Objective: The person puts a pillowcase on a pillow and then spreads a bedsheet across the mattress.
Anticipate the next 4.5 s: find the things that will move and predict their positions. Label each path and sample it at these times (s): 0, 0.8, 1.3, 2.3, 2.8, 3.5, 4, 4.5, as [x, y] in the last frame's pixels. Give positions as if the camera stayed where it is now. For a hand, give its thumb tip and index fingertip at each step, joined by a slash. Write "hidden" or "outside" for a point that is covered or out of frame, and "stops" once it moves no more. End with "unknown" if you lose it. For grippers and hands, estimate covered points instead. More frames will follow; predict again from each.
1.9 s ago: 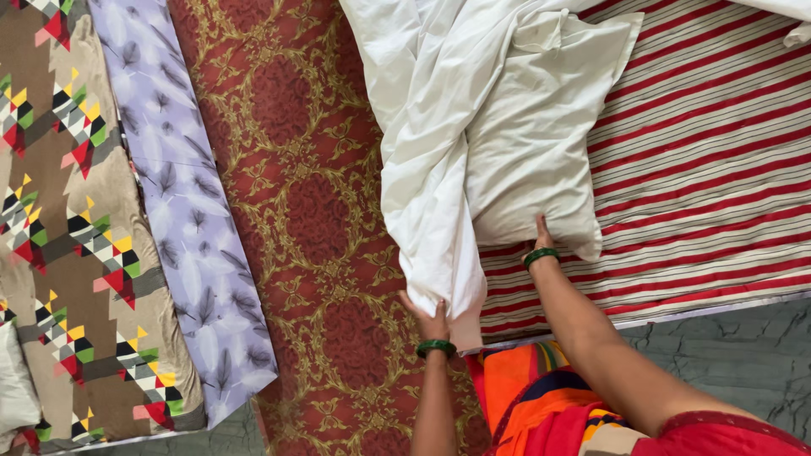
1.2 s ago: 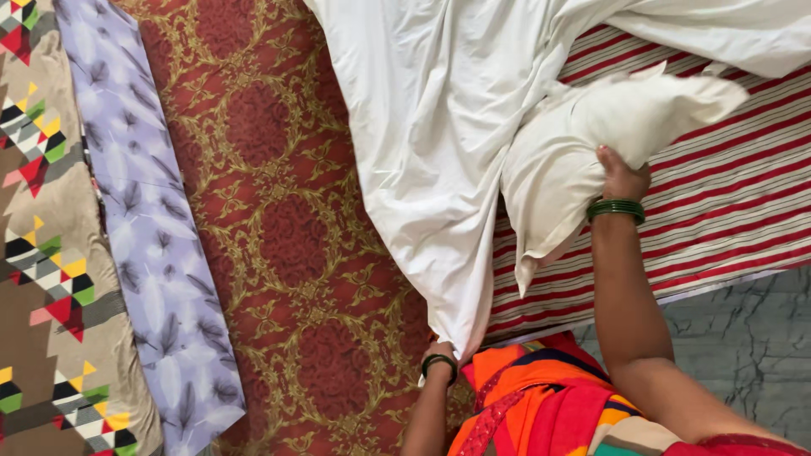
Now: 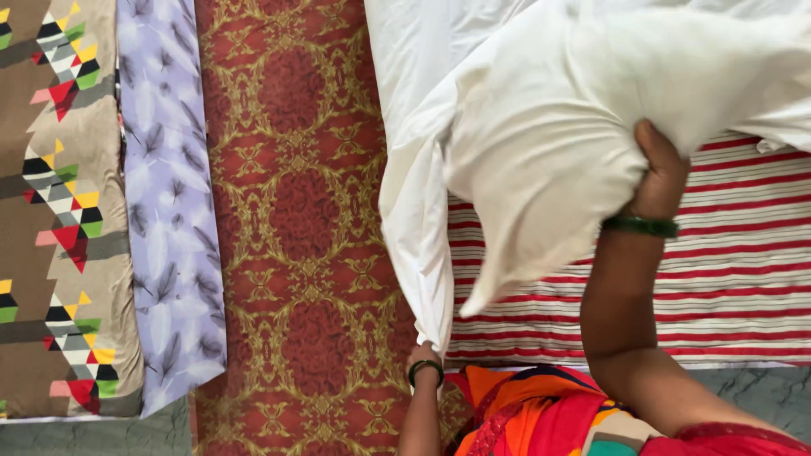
white bedsheet: [418, 152] [431, 158] [433, 169] [495, 132] [554, 87] [494, 111] [516, 120] [523, 120]
white pillow: [583, 120] [467, 43] stops
left hand: [430, 353]/[430, 343] [445, 359]/[446, 343] [405, 367]/[412, 353] [426, 286]/[424, 292] [450, 239]/[464, 235] [389, 267]/[405, 263] [434, 261]/[440, 269] [550, 245]/[540, 225]
right hand: [647, 125]/[651, 95] [537, 114]/[517, 129] [468, 201]/[463, 208] [466, 266]/[464, 263] [490, 251]/[484, 255] [610, 167]/[564, 157] [587, 193]/[570, 192] [563, 196]/[550, 193]

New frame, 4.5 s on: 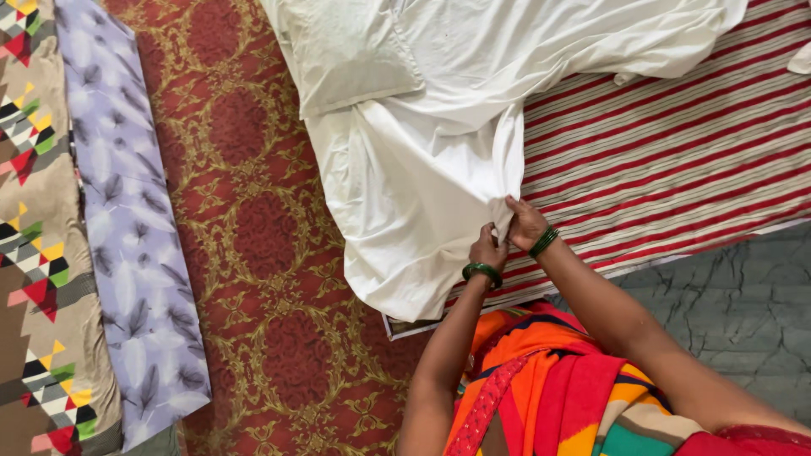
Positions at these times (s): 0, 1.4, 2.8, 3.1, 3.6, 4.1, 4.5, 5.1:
white bedsheet: [456, 133] [436, 132] [415, 112] [413, 123] [425, 124] [421, 124] [420, 110] [433, 103]
left hand: [506, 244]/[494, 227] [536, 290]/[535, 285] [513, 241]/[507, 238] [558, 225]/[529, 195] [566, 226]/[560, 226] [579, 213]/[558, 188] [579, 192]/[575, 188] [592, 198]/[582, 202]
right hand: [507, 196]/[495, 195] [501, 213]/[506, 219] [566, 143]/[583, 144] [564, 164]/[568, 157] [561, 159]/[547, 157] [624, 145]/[625, 134] [615, 146]/[618, 135] [651, 75]/[639, 72]

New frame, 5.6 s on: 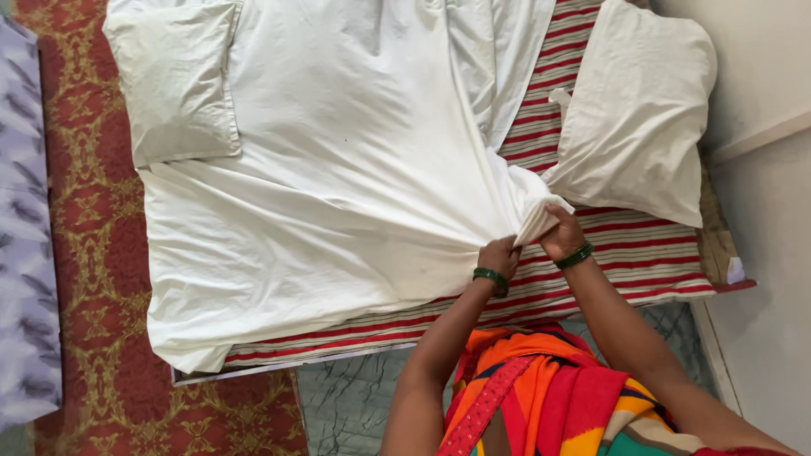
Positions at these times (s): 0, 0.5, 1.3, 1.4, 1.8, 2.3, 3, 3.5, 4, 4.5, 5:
white bedsheet: [342, 165] [367, 155] [389, 153] [391, 150] [378, 157] [369, 165] [396, 159] [384, 162] [380, 156] [354, 160] [341, 172]
white pillowcase: [636, 111] [636, 111] [636, 111] [636, 111] [636, 111] [636, 111] [630, 121] [616, 119] [621, 124] [627, 112] [480, 129]
left hand: [519, 245]/[520, 237] [560, 253]/[527, 227] [584, 267]/[579, 265] [576, 267]/[574, 266] [598, 242]/[567, 211] [589, 271]/[586, 259] [591, 317]/[592, 303] [584, 313]/[583, 302] [587, 306]/[582, 296] [596, 317]/[594, 306] [598, 327]/[602, 319]
right hand: [548, 206]/[542, 192] [603, 169]/[589, 164] [581, 202]/[559, 221] [589, 191]/[576, 198] [593, 208]/[578, 204] [571, 219]/[572, 220] [628, 226]/[637, 230] [614, 196]/[650, 209] [616, 177]/[620, 181] [658, 102]/[662, 93] [539, 126]/[537, 120]

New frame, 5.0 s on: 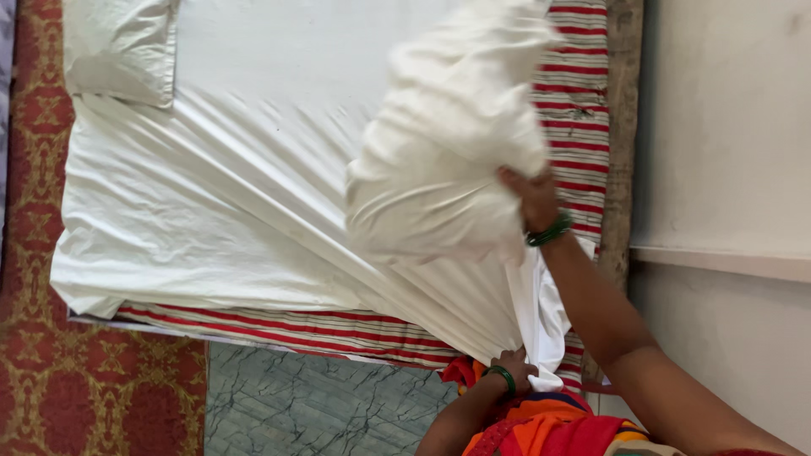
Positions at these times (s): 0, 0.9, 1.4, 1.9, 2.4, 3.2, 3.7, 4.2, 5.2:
white bedsheet: [285, 165] [337, 146] [342, 142] [359, 175] [371, 164] [552, 161] [551, 155] [542, 152] [554, 123]
white pillowcase: [450, 146] [402, 155] stops
left hand: [533, 390]/[540, 380] [554, 405]/[543, 392] [543, 387]/[547, 373] [542, 364]/[537, 352] [555, 350]/[542, 338] [552, 362]/[563, 347] [560, 369]/[558, 369] [559, 355]/[556, 352] [545, 319]/[555, 272]
right hand: [504, 176]/[504, 166] [552, 252]/[573, 242] [546, 272]/[546, 270] [693, 323]/[703, 332] [626, 271]/[637, 263] [624, 261]/[629, 267] [660, 246]/[671, 249] [646, 249]/[659, 260] [630, 249]/[663, 256]

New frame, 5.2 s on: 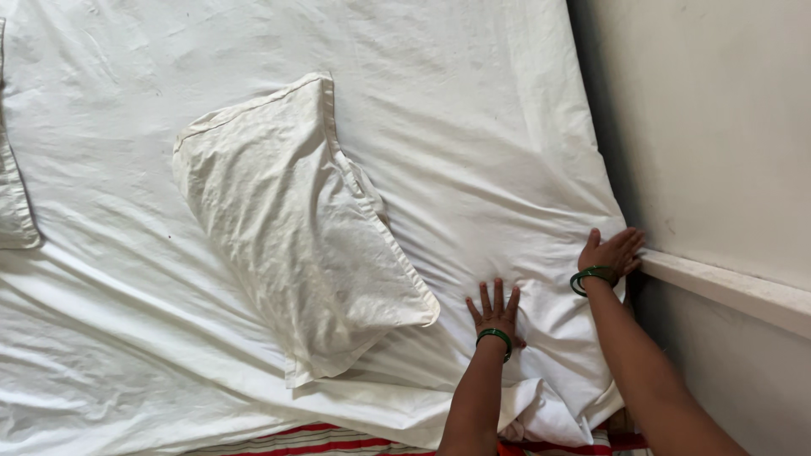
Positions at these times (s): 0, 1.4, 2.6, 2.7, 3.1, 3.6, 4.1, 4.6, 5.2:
white bedsheet: [393, 177] [98, 361] stops
white pillowcase: [300, 228] [300, 228] [273, 238] [285, 239] [448, 201] [446, 196] [424, 223] [417, 295] [433, 285]
blue striped pillow: hidden hidden hidden hidden hidden hidden [306, 193] [321, 241] [337, 292]
left hand: [526, 347]/[516, 286] [455, 344]/[415, 301] [460, 362]/[421, 313] [452, 359]/[417, 313] [445, 351]/[416, 311] [435, 349]/[401, 318] [374, 310]/[370, 304] [413, 324]/[384, 310] [387, 311]/[393, 311]
right hand: [587, 228]/[628, 220] [471, 269]/[481, 229] [291, 275]/[294, 246] [295, 271]/[297, 236] [538, 284]/[534, 261] [486, 246]/[517, 204] [432, 300]/[426, 291] [451, 452]/[439, 446] [427, 343]/[428, 336]

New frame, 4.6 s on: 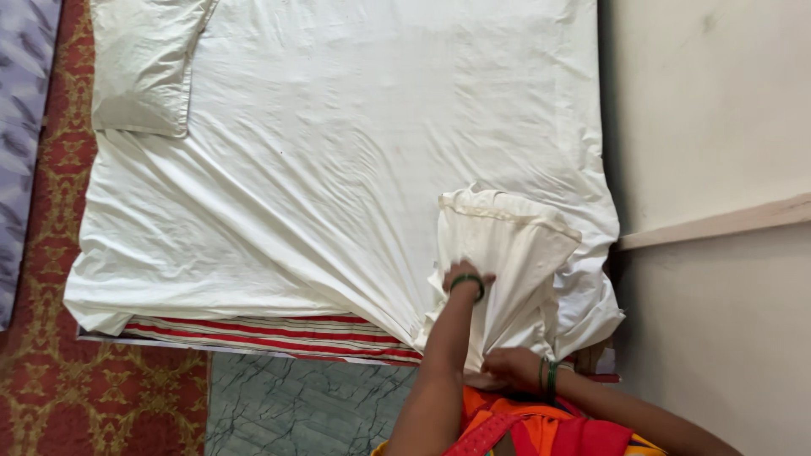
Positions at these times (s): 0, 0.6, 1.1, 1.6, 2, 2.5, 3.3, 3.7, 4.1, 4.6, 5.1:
white pillowcase: [503, 266] [521, 262] [534, 271] [521, 293] [531, 277] [513, 246] [581, 261] [469, 289] [491, 289] [404, 228] [434, 215]
blue striped pillow: [470, 189] [458, 230] [472, 250] [454, 259] [436, 242] [460, 229] [467, 247] [463, 244] [503, 201] [481, 248] [477, 290]
left hand: [496, 282]/[467, 269] [487, 260]/[487, 265] [514, 331]/[504, 343] [465, 277]/[441, 261] [452, 252]/[431, 221] [444, 238]/[443, 222] [382, 236]/[380, 243] [369, 240]/[375, 248] [389, 181]/[391, 189] [458, 291]/[453, 284] [502, 293]/[499, 294]
right hand: [498, 380]/[488, 373] [511, 293]/[510, 291] [510, 221]/[521, 191] [497, 260]/[499, 244] [495, 228]/[499, 215] [534, 239]/[534, 228] [612, 271]/[632, 265] [581, 197]/[561, 194] [627, 173]/[596, 166] [578, 240]/[550, 249] [504, 287]/[517, 280]

